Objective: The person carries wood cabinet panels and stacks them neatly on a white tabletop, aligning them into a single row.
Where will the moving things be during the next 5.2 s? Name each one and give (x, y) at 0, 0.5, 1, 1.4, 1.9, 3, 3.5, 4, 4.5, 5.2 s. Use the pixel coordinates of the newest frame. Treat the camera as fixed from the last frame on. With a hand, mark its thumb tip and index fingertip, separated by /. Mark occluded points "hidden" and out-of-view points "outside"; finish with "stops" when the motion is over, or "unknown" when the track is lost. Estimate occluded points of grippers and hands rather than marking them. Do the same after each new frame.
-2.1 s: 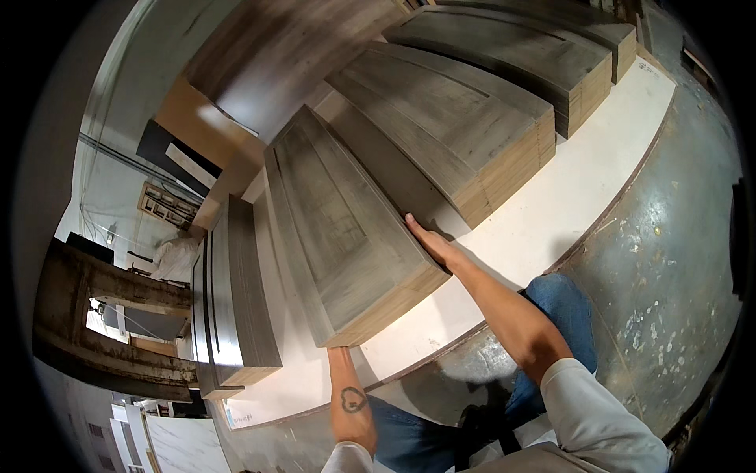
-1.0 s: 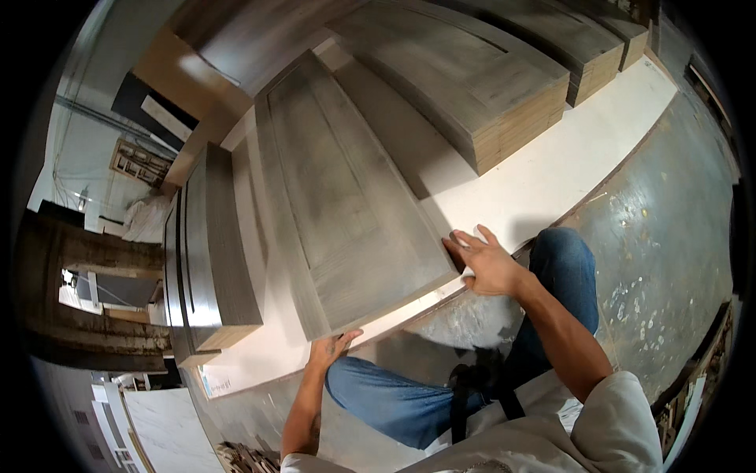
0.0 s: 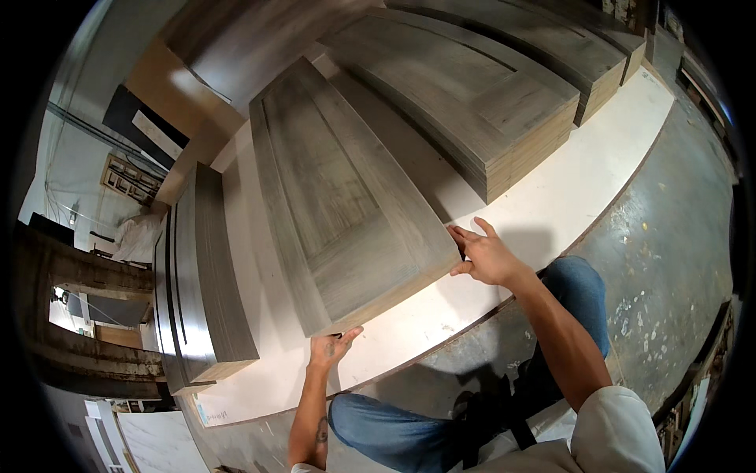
stack of gray wood cabinet panels: (339, 195) (338, 181) (337, 179) (338, 176) (337, 170) (337, 161) (340, 167) (344, 172) (337, 152) (345, 160)
left hand: (360, 330)/(348, 323) (357, 311)/(346, 303) (361, 303)/(346, 293) (362, 296)/(343, 284) (360, 294)/(345, 287) (359, 306)/(342, 285) (354, 299)/(347, 298) (359, 298)/(352, 302) (363, 290)/(358, 287) (358, 294)/(354, 294)
right hand: (451, 271)/(449, 231) (444, 252)/(448, 218) (448, 241)/(454, 219) (453, 230)/(464, 224) (446, 233)/(454, 215) (449, 236)/(450, 213) (450, 231)/(453, 218) (457, 229)/(458, 219) (455, 224)/(461, 210) (461, 227)/(462, 211)

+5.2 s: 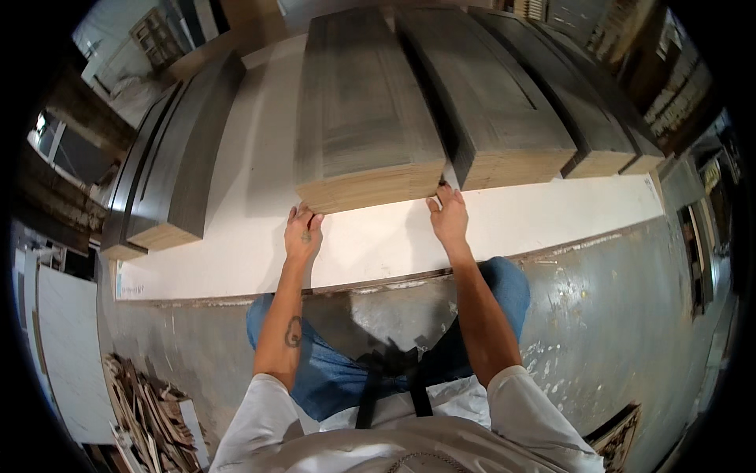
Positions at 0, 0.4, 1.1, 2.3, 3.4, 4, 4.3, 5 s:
stack of gray wood cabinet panels: (364, 106) (360, 91) stops
stack of gray wood cabinet panels: (187, 151) (187, 151) (187, 151) (171, 162) (164, 173) (146, 175) (142, 180) (138, 192)
left hand: (320, 216)/(315, 216) (320, 249)/(305, 228) (336, 264)/(315, 246) (156, 255)/(170, 255) (159, 273)/(180, 268) (146, 260)/(168, 256) (145, 265)/(166, 259) (154, 265)/(171, 261)
right hand: (431, 201)/(438, 190) (436, 221)/(444, 204) (450, 249)/(463, 231) (259, 257)/(265, 248) (288, 270)/(293, 261) (256, 265)/(263, 256) (258, 275)/(262, 266) (239, 262)/(246, 249)

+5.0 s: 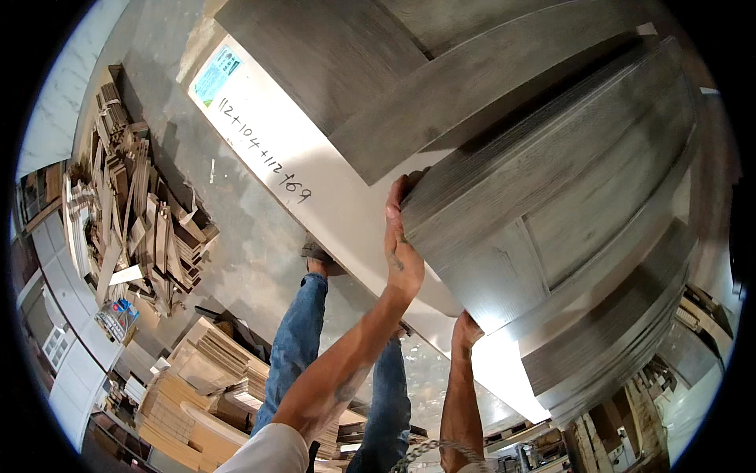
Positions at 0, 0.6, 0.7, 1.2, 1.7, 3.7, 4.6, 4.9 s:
stack of gray wood cabinet panels: (567, 201) (576, 212) (577, 200) (623, 157) stops
stack of gray wood cabinet panels: (437, 53) (437, 53) (437, 53) (437, 53) (437, 53) (437, 53) (437, 53) outside
left hand: (387, 217)/(403, 195) (408, 202)/(401, 168) (402, 210)/(389, 173) (403, 239)/(404, 185) (326, 226)/(339, 194) (238, 169)/(225, 120) (276, 88)/(283, 49) (267, 97)/(276, 53)
right hand: (467, 303)/(482, 297) (481, 287)/(484, 286) (476, 287)/(482, 285) (471, 292)/(481, 287) (402, 328)/(419, 320) (296, 380)/(343, 360) (284, 384)/(320, 367) (323, 249)/(351, 234)

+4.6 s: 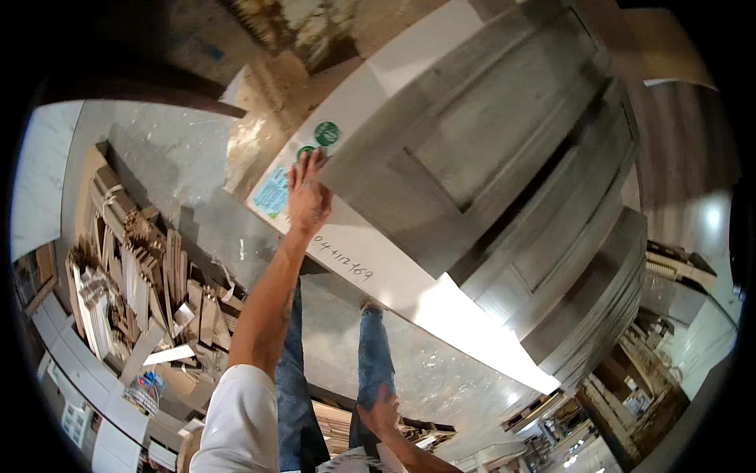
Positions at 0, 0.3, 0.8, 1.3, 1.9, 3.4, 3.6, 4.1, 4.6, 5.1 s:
stack of gray wood cabinet panels: (478, 130) (475, 131) (477, 134) (480, 138) (463, 150) (463, 152) (462, 171) (440, 149) (468, 119) (458, 138)
left hand: (324, 191)/(326, 159) (317, 199)/(319, 162) (329, 148)/(348, 144) (330, 157)/(345, 151) (317, 199)/(328, 180) (309, 194)/(323, 171) (299, 188)/(313, 169) (267, 171)/(267, 156) (271, 170)/(268, 156) (285, 173)/(281, 159)
right hand: (360, 405)/(383, 385) (381, 305)/(399, 291) (409, 271)/(430, 254) (404, 279)/(415, 264) (395, 303)/(406, 298) (391, 281)/(397, 281) (390, 278)/(395, 277) (401, 256)/(409, 252) (394, 252)/(404, 251) (406, 251)/(408, 253)

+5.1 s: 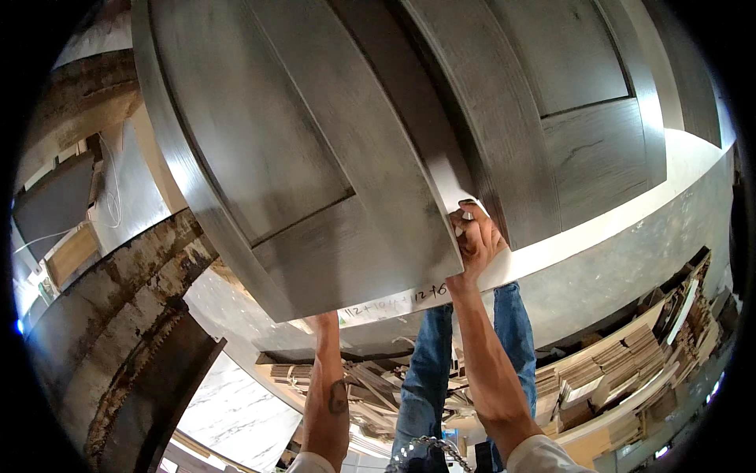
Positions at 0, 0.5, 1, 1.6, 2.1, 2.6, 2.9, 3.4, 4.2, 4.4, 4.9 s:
stack of gray wood cabinet panels: (283, 136) (289, 155) (295, 129) (233, 67) (233, 67) (233, 67) (233, 67) (233, 67) hidden hidden hidden
left hand: (319, 283)/(310, 275) (330, 271)/(313, 265) (327, 269)/(311, 253) (374, 292)/(346, 272) (447, 403)/(448, 396) (472, 419)/(456, 411) (468, 421)/(448, 408) (471, 418)/(451, 408) unknown
right hand: (449, 225)/(454, 223) (433, 232)/(445, 202) (453, 225)/(460, 206) (471, 274)/(472, 232) (541, 399)/(556, 362) (525, 402)/(547, 370) (513, 404)/(536, 378) (543, 392)/(546, 371) (692, 337)/(682, 335) (698, 324)/(692, 322) unknown

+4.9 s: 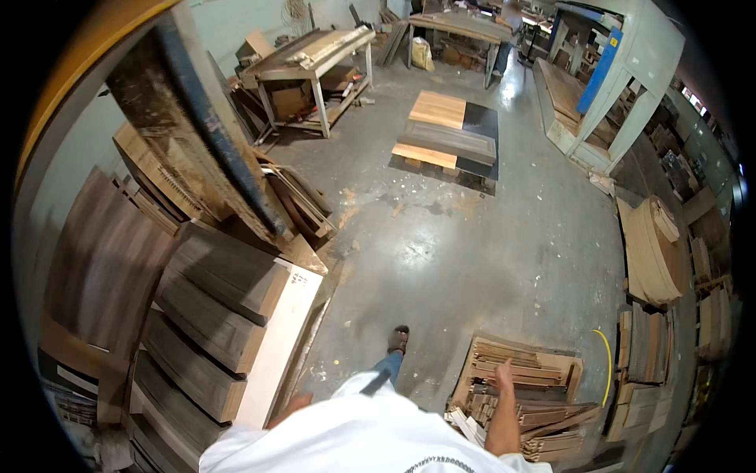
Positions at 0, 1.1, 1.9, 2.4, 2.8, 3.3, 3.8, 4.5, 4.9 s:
stack of gray wood cabinet panels: (446, 141) (446, 141) (446, 141) (446, 141) (458, 142) (456, 151) (454, 161) (459, 148) (460, 141)
left hand: (319, 395)/(315, 392) (483, 136)/(476, 140) (412, 130)/(408, 142) (402, 134)/(394, 143) (407, 131)/(400, 143) (399, 131)/(394, 141) (396, 129)/(389, 141) (399, 126)/(392, 136) (410, 126)/(398, 133)
right hand: (502, 368)/(509, 364) (468, 154)/(473, 147) (499, 165)/(501, 173) (514, 166)/(515, 174) (521, 158)/(522, 170) (516, 170)/(514, 181) (513, 185)/(509, 192) (514, 157)/(515, 170) (521, 158)/(522, 168)

